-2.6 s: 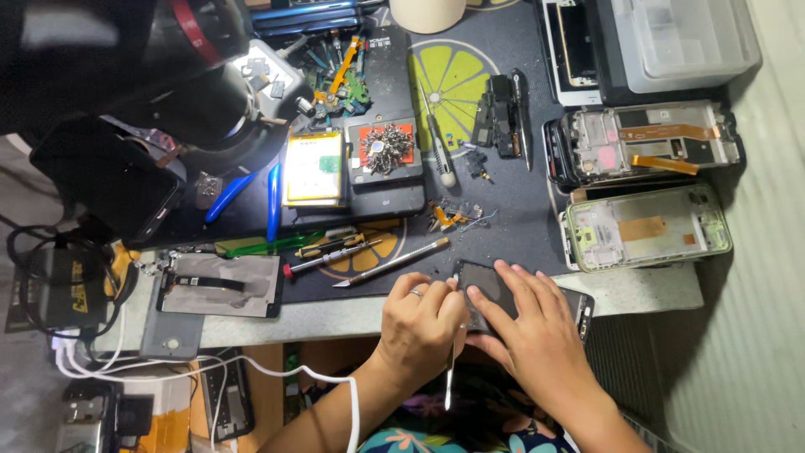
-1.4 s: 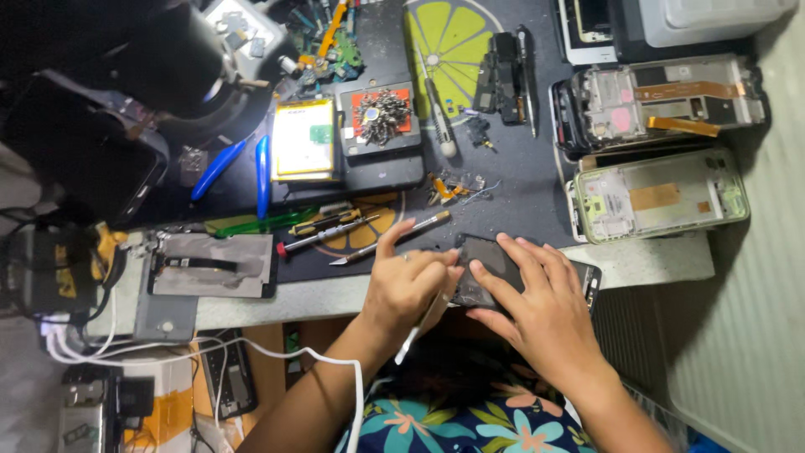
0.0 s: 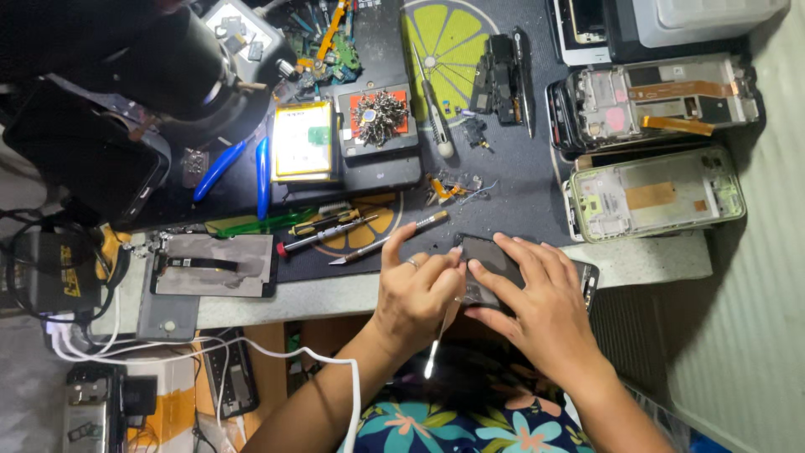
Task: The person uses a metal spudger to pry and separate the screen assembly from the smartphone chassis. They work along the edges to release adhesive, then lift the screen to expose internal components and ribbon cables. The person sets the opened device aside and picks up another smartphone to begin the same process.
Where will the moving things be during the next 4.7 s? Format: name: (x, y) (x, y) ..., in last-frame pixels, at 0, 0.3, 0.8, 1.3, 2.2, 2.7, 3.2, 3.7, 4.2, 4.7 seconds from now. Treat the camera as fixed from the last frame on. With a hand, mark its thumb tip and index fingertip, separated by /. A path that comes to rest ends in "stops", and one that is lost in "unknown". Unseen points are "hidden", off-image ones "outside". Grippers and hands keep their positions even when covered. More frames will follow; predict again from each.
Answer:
blue-edged phone chassis with dark gray face: (526, 277) (523, 275) (524, 275) (522, 274) (520, 279) (519, 280) (518, 276) (516, 271) (514, 271) (516, 297)
metal spudger: (443, 322) (453, 316) (452, 313) (434, 311) (428, 346) (427, 344) (424, 344) (408, 327) (403, 293) (398, 344)
left hand: (463, 270)/(453, 278) (459, 264)/(454, 270) (462, 264)/(455, 268) (454, 259)/(447, 266) (457, 307)/(443, 317) (460, 305)/(442, 314) (457, 298)/(439, 309) (460, 288)/(444, 289) (443, 255)/(433, 252) (433, 310)/(423, 308)
right hand: (474, 312)/(475, 263) (472, 312)/(474, 265) (472, 314)/(474, 265) (475, 311)/(473, 262) (470, 251)/(466, 243) (470, 258)/(474, 250) (472, 251)/(466, 230) (672, 287)/(650, 297) (581, 355)/(591, 353) (584, 336)/(604, 305)

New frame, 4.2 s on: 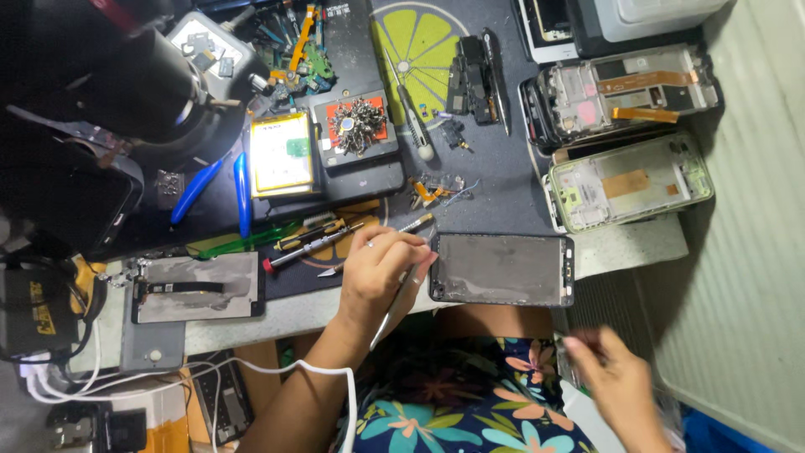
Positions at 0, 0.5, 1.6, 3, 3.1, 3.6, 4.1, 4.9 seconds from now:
blue-edged phone chassis with dark gray face: (501, 269) (505, 295) (485, 259) stops
metal spudger: (395, 299) (394, 351) (386, 344) (393, 339) (396, 336) (386, 336) (388, 334) (380, 336)
left hand: (432, 260)/(422, 257) (426, 314)/(415, 313) (414, 299)/(403, 300) (409, 306)/(404, 294) (409, 306)/(406, 292) (411, 301)/(407, 291) (413, 297)/(407, 291) (409, 293)/(400, 298)
right hand: (571, 348)/(581, 345) (572, 328)/(589, 296) (434, 329)/(436, 269) (438, 319)/(436, 270) (438, 320)/(435, 271) (437, 328)/(437, 272) (459, 251)/(450, 238) (425, 271)/(419, 260)

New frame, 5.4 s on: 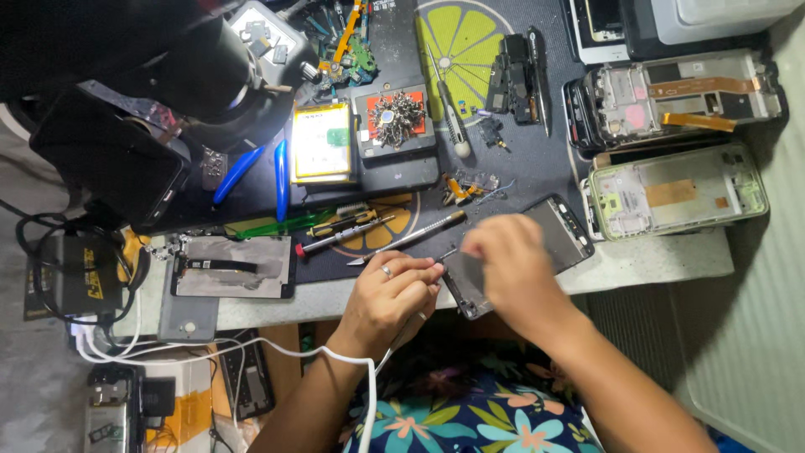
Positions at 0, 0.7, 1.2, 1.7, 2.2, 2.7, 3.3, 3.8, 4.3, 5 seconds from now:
blue-edged phone chassis with dark gray face: (517, 257) (519, 260) (519, 258) (503, 257) (502, 259) (506, 258) (510, 257) (511, 259) (511, 270) (510, 278)
metal spudger: (405, 322) (414, 315) (410, 315) (408, 316) (441, 305) (451, 303) (497, 265) (496, 265) (455, 303) (451, 360)
left hand: (434, 286)/(426, 293) (442, 285)/(432, 283) (441, 281)/(431, 279) (433, 280)/(425, 280) (462, 272)/(460, 262) (475, 263)/(471, 252) (517, 240)/(512, 229) (518, 241)/(511, 233) (504, 263)/(487, 254) (453, 329)/(471, 310)
right hand: (489, 259)/(476, 245) (590, 384)/(601, 363) (549, 299)/(570, 278) (485, 289)/(510, 250) (491, 286)/(502, 256) (492, 283)/(506, 254) (490, 285)/(518, 262) (491, 285)/(522, 262) (508, 280)/(529, 265) (608, 262)/(617, 265)

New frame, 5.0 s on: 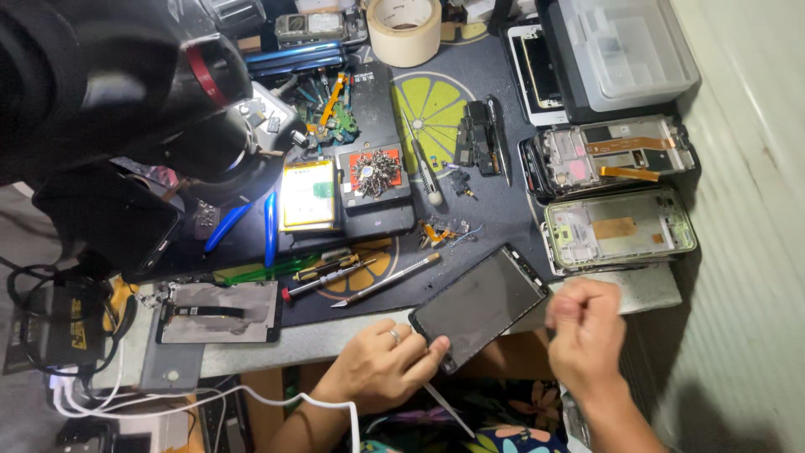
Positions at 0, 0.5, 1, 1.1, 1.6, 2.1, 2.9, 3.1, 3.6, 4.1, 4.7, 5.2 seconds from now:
blue-edged phone chassis with dark gray face: (479, 308) (473, 245) (483, 245) (484, 247) (478, 256) (480, 259) (491, 277) (490, 279) (508, 254) (487, 273) (550, 249) (581, 177)
metal spudger: (430, 389) (371, 294) (380, 250) (379, 252) (375, 260) (376, 260) (385, 251) (384, 248) (391, 259) (427, 359) (425, 353) (420, 348)
left hand: (431, 359)/(446, 339) (400, 263)/(395, 253) (417, 241)/(415, 249) (418, 242)/(415, 252) (415, 253)/(410, 264) (416, 257)/(412, 266) (425, 255)/(423, 263) (427, 254)/(424, 263) (430, 257)/(434, 254) (441, 308)/(430, 303) (424, 321)/(433, 305) (427, 317)/(430, 306)
right hand: (564, 290)/(572, 292) (598, 283)/(608, 294) (597, 273)/(601, 279) (617, 274)/(604, 290) (598, 269)/(608, 280) (601, 262)/(603, 267) (527, 319)/(559, 249) (527, 323)/(557, 248) (528, 315)/(569, 244) (515, 331)/(553, 250) (559, 317)/(636, 248) (591, 248)/(646, 186)

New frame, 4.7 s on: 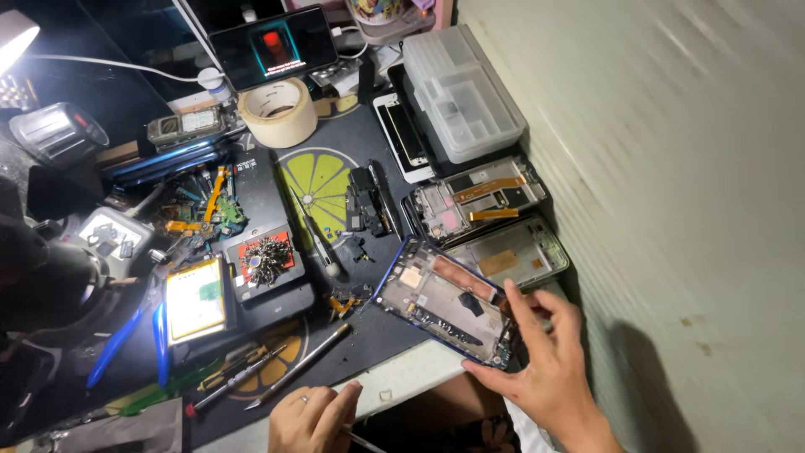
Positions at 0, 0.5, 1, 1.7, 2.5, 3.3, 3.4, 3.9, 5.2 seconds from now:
blue-edged phone chassis with dark gray face: (447, 302) (458, 231) (467, 202) (474, 200) (468, 164) (385, 284) (373, 284) (328, 274) (336, 170)
metal spudger: (356, 438) (351, 433) (348, 432) (354, 435) (354, 441) (360, 441) (362, 440) (287, 402) (350, 211)
left hand: (352, 401)/(355, 384) (354, 396)/(353, 384) (357, 393)/(352, 381) (355, 389)/(350, 383) (350, 392)/(346, 385) (352, 397)/(353, 386) (351, 399)/(351, 386) (310, 372)/(317, 347) (329, 214)/(328, 214)
right hand: (471, 364)/(513, 287) (482, 292)/(506, 230) (497, 239)/(498, 197) (504, 220)/(495, 209) (505, 213)/(516, 199) (424, 296)/(412, 275) (410, 300)/(399, 279) (371, 288)/(354, 267) (416, 182)/(353, 194)

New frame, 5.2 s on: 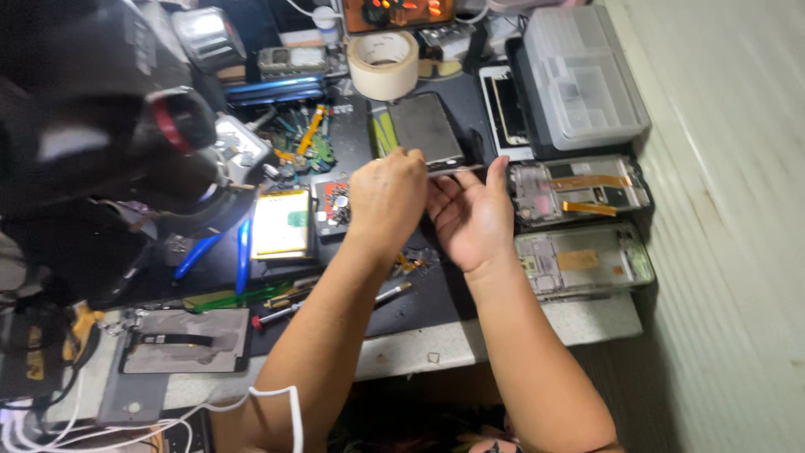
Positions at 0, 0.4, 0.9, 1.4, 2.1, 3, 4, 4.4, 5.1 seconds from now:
metal spudger: (434, 174) (430, 176) (521, 323) (516, 350) hidden (430, 377) (367, 313) (363, 301) (384, 367)
green-edged phone frame: (581, 260) (581, 260) (578, 263) (588, 270) (582, 58) (580, 74) stops
gold smartphone: hidden hidden hidden hidden (578, 254) (570, 273) (439, 289) (429, 305) (427, 274)
left hand: (413, 173)/(412, 173) (410, 171)/(408, 177) (504, 304)/(515, 285) (516, 300)/(528, 282) (610, 126)/(601, 122) (410, 334)/(421, 314) (395, 316)/(373, 274) (381, 303)/(381, 289) (397, 329)/(394, 321)
right hand: (507, 157)/(439, 159) (593, 284)/(601, 271) (584, 299)/(582, 289) (633, 328)/(659, 326) (585, 305)/(594, 286) (615, 291)/(604, 283) (473, 282)/(469, 272) (477, 306)/(473, 282) (462, 243)/(443, 199)

